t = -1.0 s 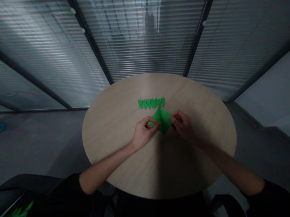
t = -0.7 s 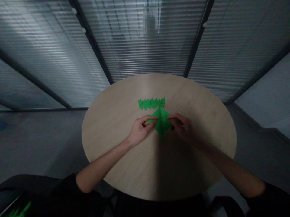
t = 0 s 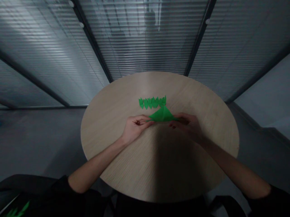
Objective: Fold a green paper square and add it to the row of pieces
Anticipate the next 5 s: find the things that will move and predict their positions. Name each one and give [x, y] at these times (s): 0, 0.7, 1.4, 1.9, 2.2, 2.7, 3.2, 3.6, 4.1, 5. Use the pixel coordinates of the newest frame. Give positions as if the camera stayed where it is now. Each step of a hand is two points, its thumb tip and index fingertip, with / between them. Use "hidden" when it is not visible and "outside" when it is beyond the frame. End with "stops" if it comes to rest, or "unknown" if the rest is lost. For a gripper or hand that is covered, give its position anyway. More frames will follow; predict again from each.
green origami paper sheet: [163, 115] [160, 120] [159, 121] [164, 130] [165, 132] [165, 132] [165, 131] [165, 132] [165, 132] [167, 136]
left hand: [153, 123]/[153, 122] [159, 127]/[159, 127] [160, 126]/[157, 127] [163, 128]/[158, 127] [165, 130]/[159, 126] [163, 130]/[161, 126] [162, 129]/[164, 125] [162, 129]/[164, 125] [163, 129]/[165, 125] [166, 138]/[167, 133]
right hand: [171, 123]/[172, 120] [167, 128]/[168, 123] [167, 125]/[168, 119] [165, 128]/[166, 129] stops

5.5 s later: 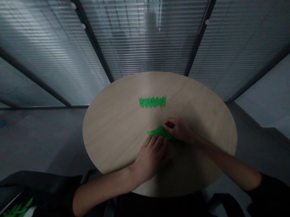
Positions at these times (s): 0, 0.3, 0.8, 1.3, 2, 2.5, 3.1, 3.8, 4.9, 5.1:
left hand: [172, 157]/[168, 142] [170, 156]/[165, 143] [176, 156]/[165, 139] [169, 156]/[164, 138] [174, 150]/[167, 141] [178, 164]/[176, 145] [175, 164]/[172, 143] [170, 163]/[162, 139] [181, 164]/[172, 145] [182, 166]/[175, 146]

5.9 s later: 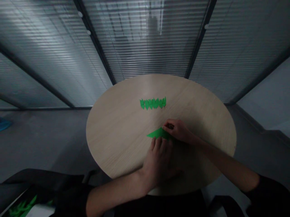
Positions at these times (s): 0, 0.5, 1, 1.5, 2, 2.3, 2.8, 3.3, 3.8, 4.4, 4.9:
left hand: [183, 169]/[172, 144] [176, 167]/[167, 141] [173, 165]/[162, 141] [172, 164]/[163, 141] [169, 162]/[162, 141] [168, 159]/[157, 141] [171, 155]/[160, 144] [174, 157]/[164, 143] [181, 165]/[172, 144] [182, 168]/[175, 145] [170, 153]/[164, 139]

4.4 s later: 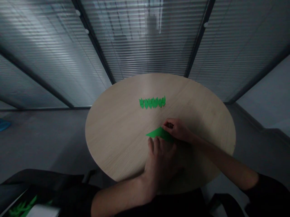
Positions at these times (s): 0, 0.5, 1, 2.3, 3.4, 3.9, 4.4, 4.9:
green origami paper sheet: [161, 133] [161, 129] [164, 123] [166, 123] [162, 122] [163, 120] stops
left hand: [182, 166]/[174, 144] [169, 152]/[164, 138] [163, 128]/[161, 120] [155, 132]/[162, 128] [156, 126]/[156, 126] [161, 128]/[156, 120] [163, 126]/[157, 121] [163, 129]/[159, 125]
right hand: [162, 126]/[164, 129] [163, 123]/[165, 125] [166, 118]/[167, 121] [170, 116]/[172, 120] [168, 126]/[169, 125] [165, 127]/[167, 120] [164, 126]/[164, 127] [164, 128]/[164, 129]

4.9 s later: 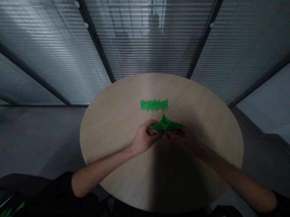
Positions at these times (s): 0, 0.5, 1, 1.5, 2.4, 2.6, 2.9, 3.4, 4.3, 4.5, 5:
green origami paper sheet: [165, 125] [166, 128] [166, 128] [166, 129] [166, 128] [165, 128] [166, 128] [165, 128] [164, 130] [163, 131] [160, 137]
left hand: [165, 135]/[160, 129] [162, 137]/[163, 131] [163, 133]/[164, 134] [166, 132]/[165, 136] [166, 131]/[164, 136] [165, 130]/[164, 134] [165, 129]/[164, 133] [168, 131]/[162, 134] [170, 135]/[164, 136] [168, 132]/[163, 136] [167, 130]/[161, 135]
right hand: [166, 133]/[166, 134] [167, 135]/[171, 138] [168, 133]/[168, 131] [167, 131]/[168, 133] [166, 131]/[168, 135] [163, 136]/[164, 140] [163, 136]/[165, 139] [163, 138]/[164, 140] [163, 140]/[165, 142] [162, 142]/[163, 143] [161, 144]/[165, 147]

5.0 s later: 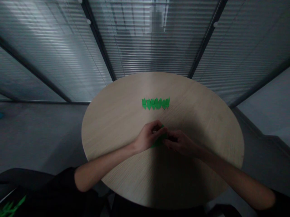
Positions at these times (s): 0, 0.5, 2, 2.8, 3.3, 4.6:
green origami paper sheet: [161, 135] [167, 126] [171, 125] [171, 122] [169, 122] [167, 127]
right hand: [162, 142]/[166, 145] [165, 134]/[166, 137] [168, 130]/[169, 131] [169, 126]/[171, 130] [168, 128]/[170, 133] [167, 128]/[169, 135]

